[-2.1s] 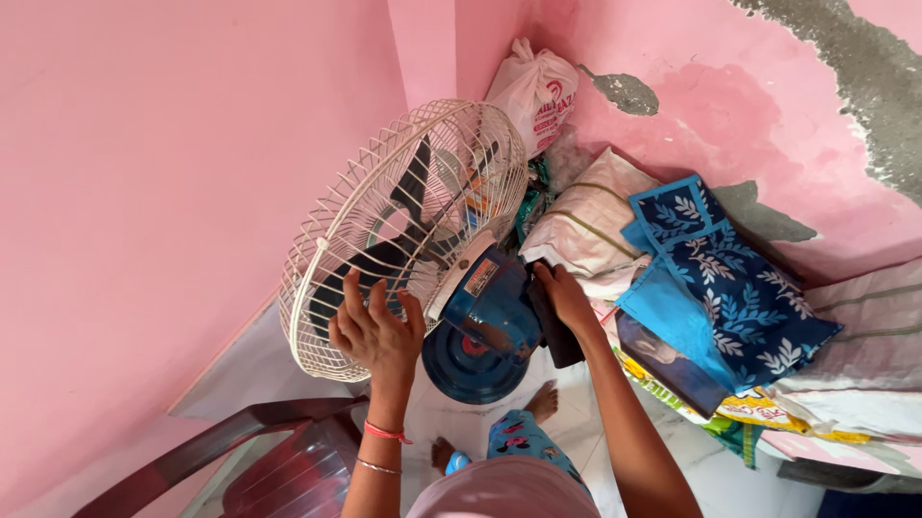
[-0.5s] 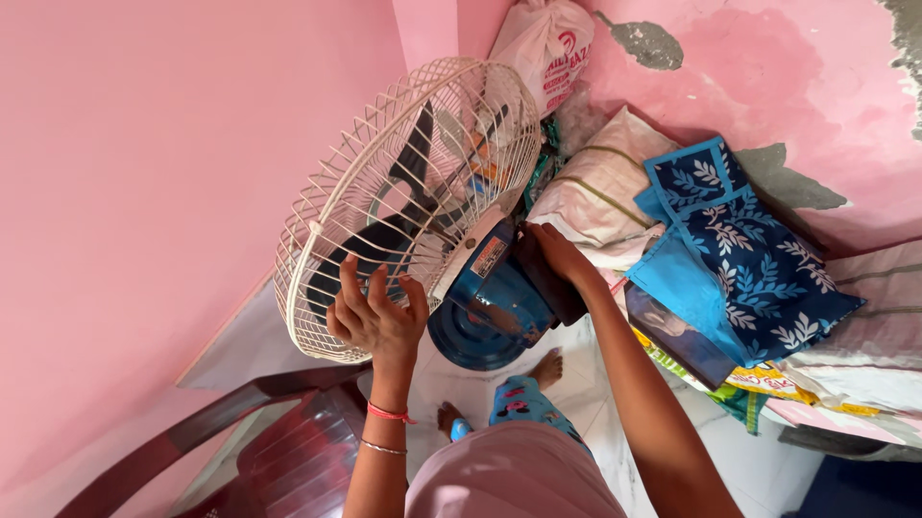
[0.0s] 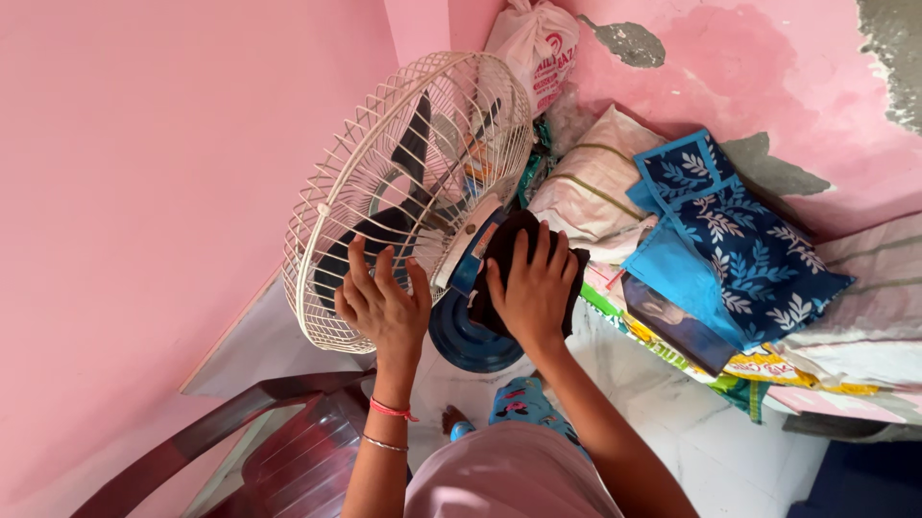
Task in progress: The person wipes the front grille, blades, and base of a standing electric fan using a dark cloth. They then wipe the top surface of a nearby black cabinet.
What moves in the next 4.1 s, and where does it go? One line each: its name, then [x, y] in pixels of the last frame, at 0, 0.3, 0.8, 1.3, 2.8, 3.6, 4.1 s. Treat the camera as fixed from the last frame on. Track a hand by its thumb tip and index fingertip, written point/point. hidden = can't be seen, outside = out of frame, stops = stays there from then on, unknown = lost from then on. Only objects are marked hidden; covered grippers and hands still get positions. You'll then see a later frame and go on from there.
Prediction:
dark cloth: [524, 268] [526, 278] [527, 285] [525, 283] [464, 195] [452, 208] [450, 127]
blue standing fan with white grille: [452, 239] [456, 241] [456, 235] [456, 233] [435, 236] [444, 238] [457, 212]
left hand: [406, 256]/[386, 249] [413, 259]/[391, 251] [400, 256]/[381, 250] [393, 259]/[375, 254] [415, 262]/[386, 249] [421, 275]/[394, 251] [430, 250]/[401, 251]
right hand: [494, 260]/[526, 229] [490, 286]/[522, 254] [520, 236]/[540, 236] [516, 244]/[535, 240] [502, 193]/[494, 135] [444, 225]/[442, 189] [456, 82]/[438, 45]

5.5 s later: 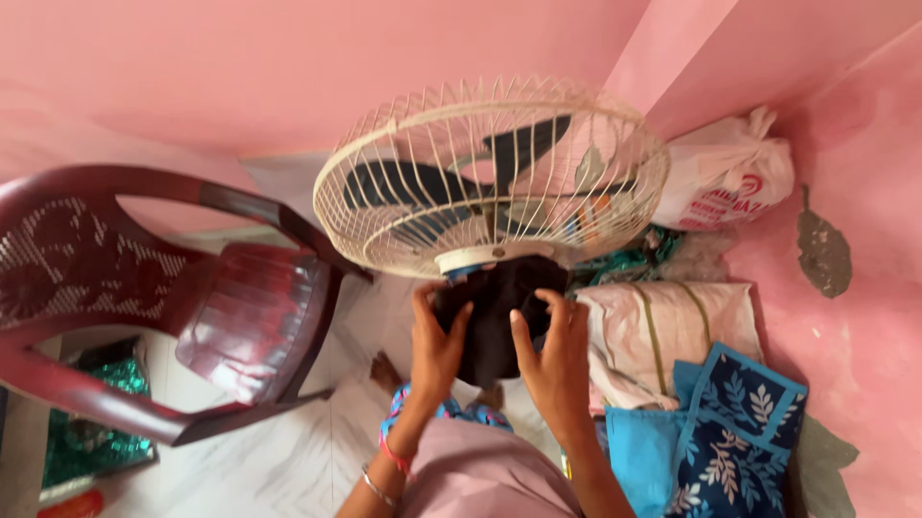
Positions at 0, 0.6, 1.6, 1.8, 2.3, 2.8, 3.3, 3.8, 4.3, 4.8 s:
dark cloth: [497, 312] [504, 300] [497, 283] [492, 282] [488, 303] [494, 305] [514, 290] [506, 308] [500, 304] [499, 311]
blue standing fan with white grille: [496, 239] [495, 236] [483, 225] [482, 224] [479, 223] [481, 236] [484, 244] [474, 249] stops
left hand: [469, 304]/[442, 282] [496, 325]/[486, 282] [495, 314]/[479, 267] [464, 315]/[450, 273] [462, 334]/[459, 290] [491, 348]/[490, 302] [529, 337]/[525, 296] [470, 314]/[469, 286] [465, 346]/[454, 305] [473, 334]/[461, 289]
right hand: [514, 317]/[541, 288] [503, 319]/[518, 275] [507, 304]/[517, 267] [471, 307]/[475, 266] [465, 323]/[477, 286] [504, 326]/[514, 289] [542, 310]/[540, 280] [505, 331]/[531, 299] [460, 328]/[465, 278] [504, 296]/[515, 264]

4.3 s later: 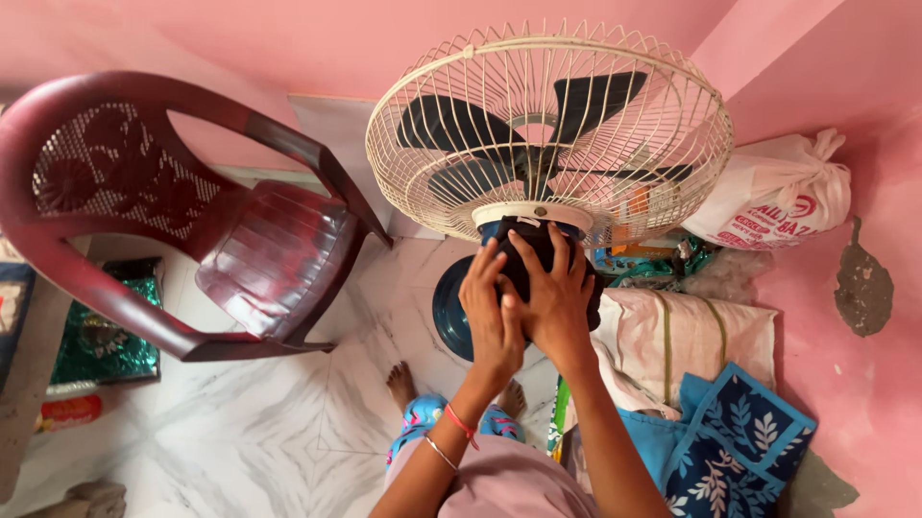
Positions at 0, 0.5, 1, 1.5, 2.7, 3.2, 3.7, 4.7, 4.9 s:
dark cloth: [545, 265] [538, 275] [527, 279] [543, 268] [533, 264] [535, 274] [555, 254] [561, 286] [564, 280]
blue standing fan with white grille: [536, 196] [529, 199] [527, 198] [530, 192] [535, 189] [534, 185] [543, 178] stops
left hand: [507, 293]/[501, 254] [517, 283]/[511, 241] [496, 286]/[504, 239] [527, 267]/[541, 231] [524, 248]/[528, 210] [524, 247]/[531, 211] [528, 251]/[533, 212] [554, 273]/[562, 228] [557, 265]/[571, 222]
right hand: [499, 281]/[513, 233] [548, 260]/[563, 232] [524, 300]/[545, 267] [523, 279]/[538, 241] [544, 267]/[549, 234] [551, 276]/[563, 246] [515, 269]/[519, 229] [581, 278]/[583, 254] [535, 283]/[542, 255]

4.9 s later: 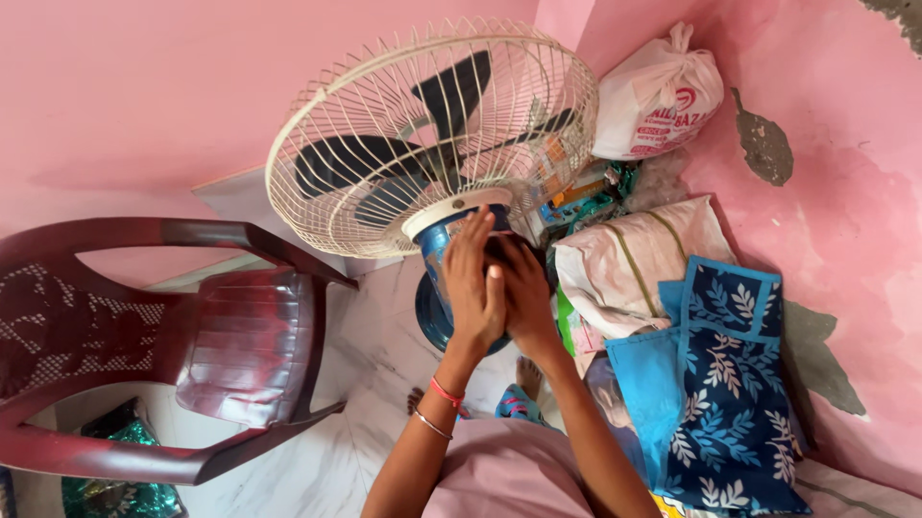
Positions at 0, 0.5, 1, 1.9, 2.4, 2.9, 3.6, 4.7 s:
dark cloth: [516, 265] [490, 231] [499, 246] [507, 261] [508, 249] [505, 241] [501, 255] [510, 254]
blue standing fan with white grille: [454, 187] [446, 184] [449, 189] [464, 178] [475, 170] [464, 179] [446, 194] [467, 188]
left hand: [498, 262]/[492, 218] [478, 258]/[473, 225] [481, 261]/[472, 230] [445, 263]/[445, 226] [448, 273]/[449, 234] [478, 273]/[471, 232] [481, 266]/[468, 227] [467, 276]/[465, 247]
right hand: [492, 281]/[486, 253] [458, 276]/[447, 240] [485, 244]/[478, 220] [455, 300]/[444, 264] [455, 269]/[473, 223] [477, 254]/[497, 205] [491, 252]/[505, 229] [481, 256]/[491, 227]

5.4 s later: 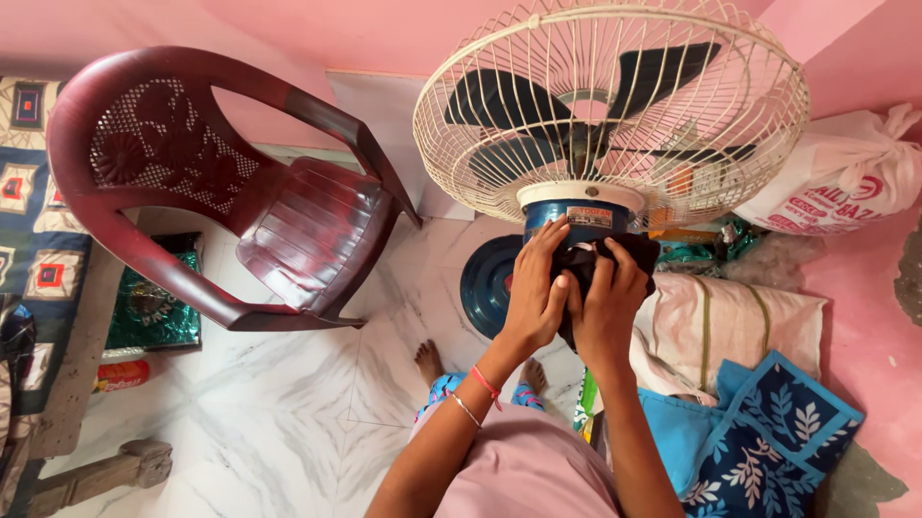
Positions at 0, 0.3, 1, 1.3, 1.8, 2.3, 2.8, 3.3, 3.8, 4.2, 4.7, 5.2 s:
dark cloth: [599, 276] [593, 267] [587, 257] [588, 255] [610, 262] [561, 325] [515, 308] [469, 242] [548, 243] [515, 227] [528, 237] [527, 247]
blue standing fan with white grille: [585, 176] [588, 173] [595, 166] [598, 170] [584, 175] [585, 174] [588, 164] [588, 164] [574, 162] [577, 164] [570, 171] [563, 172]
left hand: [567, 275]/[565, 227] [572, 276]/[564, 226] [557, 265]/[549, 217] [548, 260]/[534, 217] [537, 256]/[526, 226] [514, 257]/[510, 236] [507, 282]/[504, 287] [470, 235]/[460, 225] [540, 272]/[562, 237] [516, 250]/[507, 216] [522, 267]/[525, 232] [542, 281]/[539, 247]
right hand: [567, 273]/[597, 249] [583, 254]/[612, 234] [574, 260]/[601, 235] [579, 236]/[598, 216] [619, 232]/[605, 231] [569, 283]/[557, 286] [523, 284]/[519, 282] [487, 264]/[496, 239] [576, 268]/[599, 237] [556, 264]/[575, 233] [573, 264]/[584, 236] [563, 276]/[573, 247]

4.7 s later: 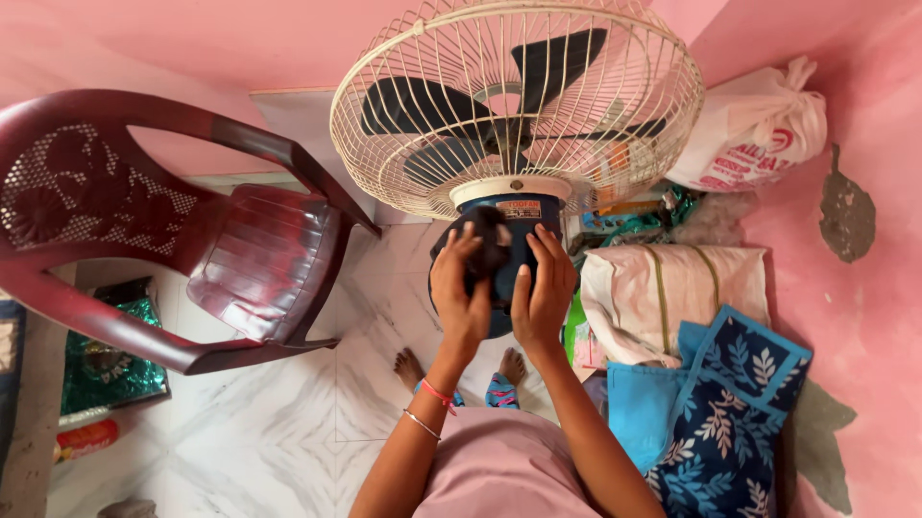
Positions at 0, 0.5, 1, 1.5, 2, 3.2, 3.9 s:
dark cloth: [478, 245] [478, 256] [484, 258] [485, 262] [493, 358] outside outside
blue standing fan with white grille: [511, 170] [504, 172] [509, 175] [535, 173] stops
left hand: [478, 274]/[474, 241] [499, 286]/[490, 255] [475, 281]/[458, 246] [466, 269]/[451, 224] [470, 346]/[493, 309] outside outside
right hand: [526, 264]/[533, 235] [519, 277]/[524, 247] [523, 276]/[529, 246] [494, 270]/[510, 246] [493, 362]/[541, 350] outside outside

